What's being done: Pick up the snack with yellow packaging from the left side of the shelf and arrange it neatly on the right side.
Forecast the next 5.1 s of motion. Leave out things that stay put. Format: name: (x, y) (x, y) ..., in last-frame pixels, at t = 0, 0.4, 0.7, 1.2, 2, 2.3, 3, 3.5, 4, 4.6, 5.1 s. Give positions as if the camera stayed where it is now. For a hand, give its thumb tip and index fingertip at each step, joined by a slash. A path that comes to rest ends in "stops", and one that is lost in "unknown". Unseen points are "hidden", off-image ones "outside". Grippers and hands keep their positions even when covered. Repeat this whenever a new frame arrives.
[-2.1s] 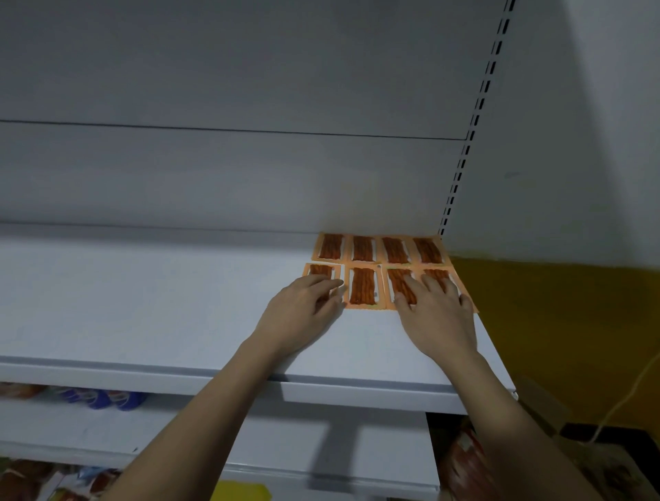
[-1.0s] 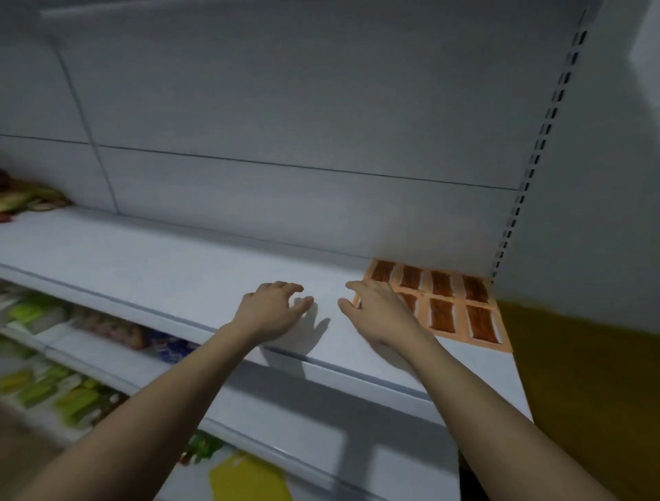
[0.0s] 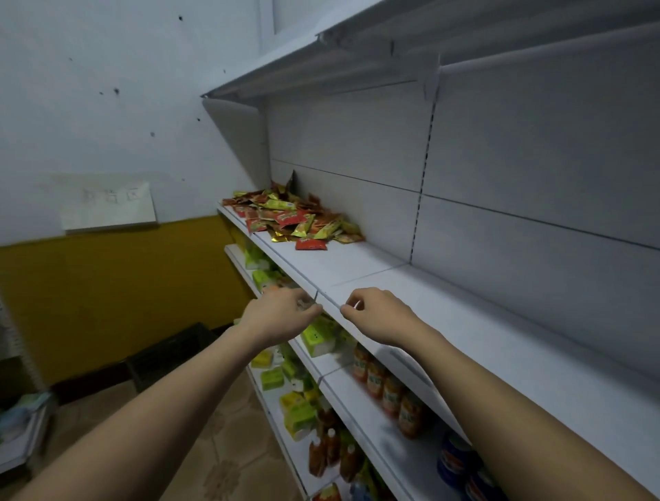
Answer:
orange spicy strip packet: hidden hidden hidden (312, 198) (312, 198) (310, 198) (303, 190) (301, 199) (301, 197) (295, 193) (293, 191)
orange spicy strip packet: hidden hidden hidden hidden (318, 213) (318, 213) (319, 213) (320, 214) (320, 202) (308, 200) (307, 198)
orange spicy strip packet: hidden hidden hidden hidden hidden hidden hidden hidden hidden (311, 197) (311, 184)
left hand: (324, 302)/(312, 302) (299, 248)/(290, 250) (272, 231)/(266, 233) (261, 216)/(262, 219) (293, 195)/(296, 196) (289, 192)/(293, 193) (296, 185)/(298, 184) (297, 193)/(298, 191) (295, 191)/(298, 190) stops
right hand: (341, 305)/(346, 310) (318, 247)/(320, 255) (282, 230)/(285, 238) (271, 219)/(272, 225) (310, 199)/(310, 200) (306, 200)/(309, 202) (299, 188)/(299, 190) (303, 203)/(311, 206) (307, 190)/(307, 192) (311, 195)/(316, 191) (313, 186)/(310, 188)

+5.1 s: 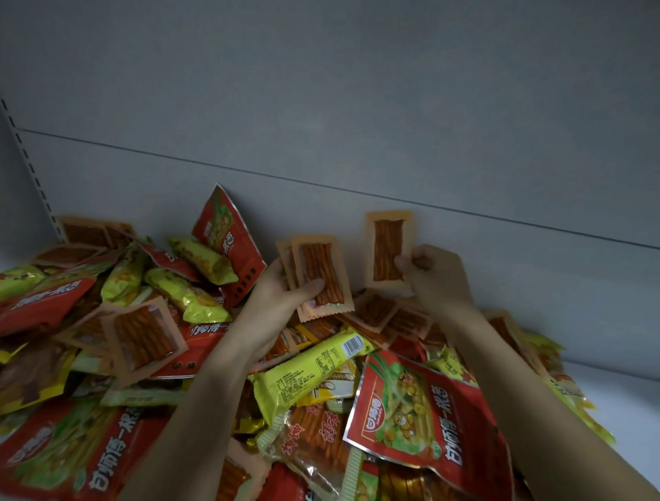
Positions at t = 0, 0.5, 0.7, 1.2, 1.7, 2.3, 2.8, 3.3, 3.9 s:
orange spicy strip packet: (290, 271) (368, 256) (385, 273) (400, 282) (396, 300) (391, 389) (483, 476) outside outside
orange spicy strip packet: (321, 275) (387, 262) (398, 275) (410, 280) (404, 296) (415, 372) (502, 450) outside outside
orange spicy strip packet: (389, 249) (437, 274) (446, 288) (463, 297) (461, 318) (467, 420) outside outside hidden
orange spicy strip packet: (507, 335) (509, 339) (510, 341) (512, 346) (536, 327) (503, 439) outside outside hidden
left hand: (322, 283)/(321, 264) (410, 278)/(410, 254) (441, 308)/(434, 273) (461, 312)/(448, 278) (456, 336)/(447, 298) (490, 471)/(458, 391) outside outside unknown
right hand: (399, 256)/(402, 267) (447, 283)/(447, 284) (455, 295)/(459, 303) (524, 333)/(532, 328) (560, 322)/(557, 322) (525, 439)/(514, 435) outside outside unknown

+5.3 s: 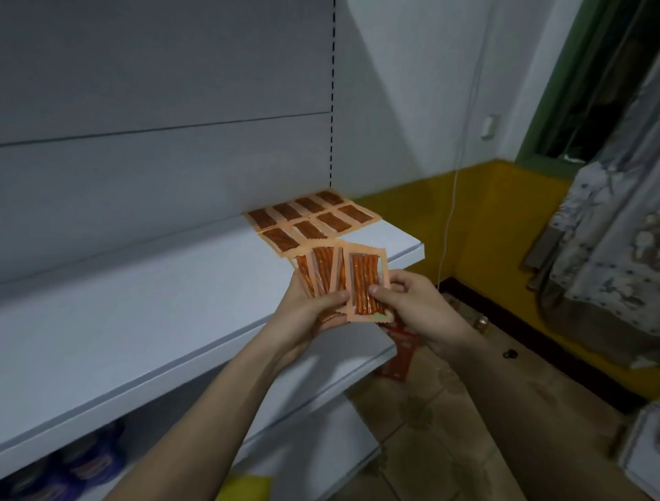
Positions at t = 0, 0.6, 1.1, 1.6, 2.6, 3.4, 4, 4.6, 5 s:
orange spicy strip packet: (303, 273) (316, 210) (321, 216) (346, 222) (337, 225) (291, 232) (295, 228) (299, 244) (290, 251)
orange spicy strip packet: (325, 269) (323, 211) (315, 218) (328, 223) (333, 223) (295, 234) (297, 230) (347, 239) (337, 260)
orange spicy strip packet: (343, 273) (350, 211) (343, 212) (357, 214) (370, 219) (367, 246) (372, 240) stops
orange spicy strip packet: (367, 284) (384, 225) (389, 235) (390, 235) hidden (391, 232) stops
left hand: (352, 296)/(340, 264) (347, 223)/(333, 208) (338, 228)/(325, 213) (350, 230)/(320, 222) (357, 238)/(334, 221) (302, 243)/(294, 231) (305, 236)/(298, 227) (290, 253)/(284, 243) (283, 257)/(267, 248)
right hand: (370, 285)/(366, 283) (388, 223)/(387, 202) (380, 229)/(370, 221) (392, 232)/(378, 232) (369, 220)/(368, 199) (360, 245)/(346, 242) (354, 245)/(342, 237) (345, 229)/(339, 216) (341, 244)/(329, 236)

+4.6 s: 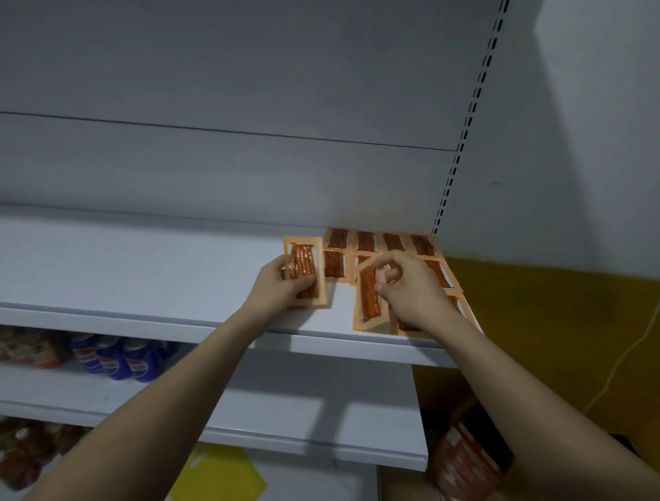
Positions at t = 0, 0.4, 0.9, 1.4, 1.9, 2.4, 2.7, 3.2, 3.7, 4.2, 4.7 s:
orange spicy strip packet: (304, 271) (290, 273) (300, 278) (327, 305) (338, 305) (328, 306) (321, 306) hidden hidden hidden hidden
orange spicy strip packet: (371, 292) (357, 310) (361, 307) (371, 306) (371, 306) (371, 306) (371, 306) hidden hidden hidden hidden
left hand: (311, 278)/(311, 266) (299, 278)/(293, 263) (306, 283)/(286, 248) (331, 295)/(326, 273) (344, 300)/(342, 295) (229, 301)/(216, 294) (36, 316)/(29, 322) outside outside outside outside
right hand: (376, 280)/(372, 262) (369, 295)/(363, 281) (343, 309)/(349, 303) (395, 293)/(401, 273) (407, 309)/(415, 292) (267, 288)/(270, 271) (66, 298)/(88, 284) outside outside outside outside

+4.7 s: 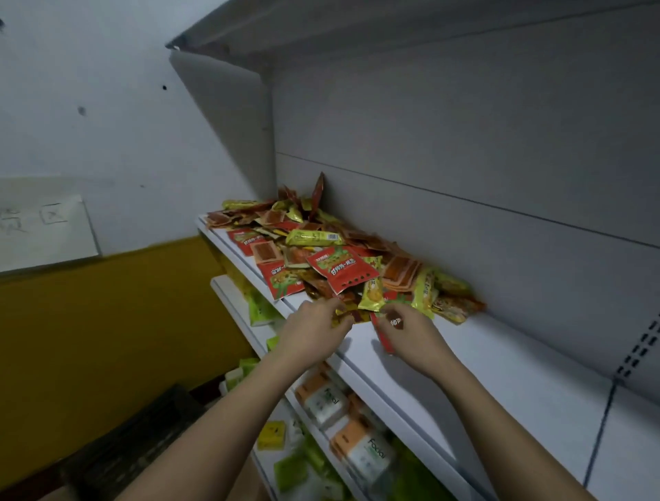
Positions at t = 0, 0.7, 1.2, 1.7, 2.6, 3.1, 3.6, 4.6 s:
long yellow snack pack: (424, 289) (422, 296) (399, 249) (372, 255) (349, 254) (359, 253) (346, 247) (382, 241)
long yellow snack pack: (372, 287) (372, 287) (372, 287) (372, 287) (382, 276) (375, 250) (361, 248) (400, 244)
long yellow snack pack: (452, 284) (452, 284) (452, 284) (452, 284) (452, 284) (452, 284) (452, 284) (455, 248)
left hand: (354, 314)/(346, 308) (367, 261)/(371, 257) (383, 249)/(391, 253) (358, 241)/(362, 244) (350, 244)/(351, 246) (363, 243)/(366, 245) (355, 246)/(364, 242) (398, 240)/(404, 234)
right hand: (377, 317)/(376, 314) (413, 288)/(427, 288) (403, 258)/(395, 251) (376, 261)/(375, 257) (392, 283)/(395, 278) (377, 267)/(384, 253) (385, 255)/(382, 253) (457, 253)/(454, 250)

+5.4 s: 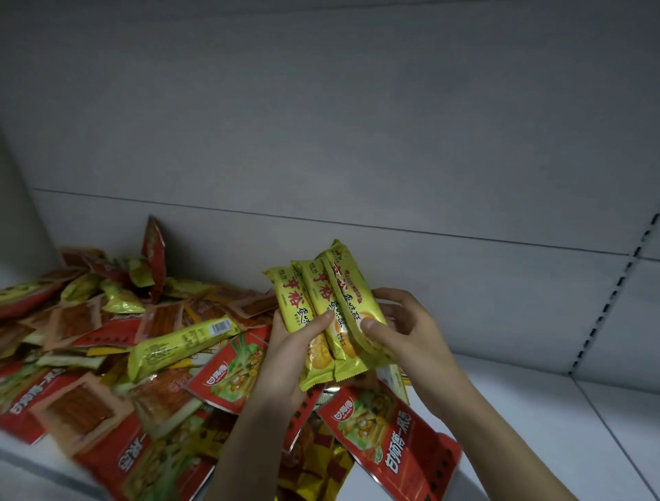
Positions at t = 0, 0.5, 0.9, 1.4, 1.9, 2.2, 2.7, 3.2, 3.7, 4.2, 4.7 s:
long yellow snack pack: (299, 322) (253, 342) (224, 350) (68, 360) outside (29, 353) (205, 492) outside outside outside hidden
long yellow snack pack: (332, 318) (289, 343) (249, 346) (124, 339) (36, 345) (76, 347) outside outside outside outside hidden
long yellow snack pack: (358, 302) (286, 322) (259, 322) (110, 345) (25, 348) (65, 348) (248, 492) outside outside outside hidden
long yellow snack pack: (184, 345) (184, 345) (184, 345) (201, 333) (185, 345) (186, 332) (362, 475) outside outside outside hidden
left hand: (336, 315)/(315, 293) (282, 329)/(268, 309) (240, 318)/(239, 312) (90, 328)/(120, 319) outside/(44, 317) (38, 333)/(90, 314) (229, 497)/(281, 434) outside outside outside unknown
right hand: (363, 320)/(371, 294) (290, 336)/(291, 304) (251, 345)/(266, 298) (200, 315)/(198, 312) (143, 320)/(162, 320) (148, 328)/(174, 289) outside/(322, 485) unknown

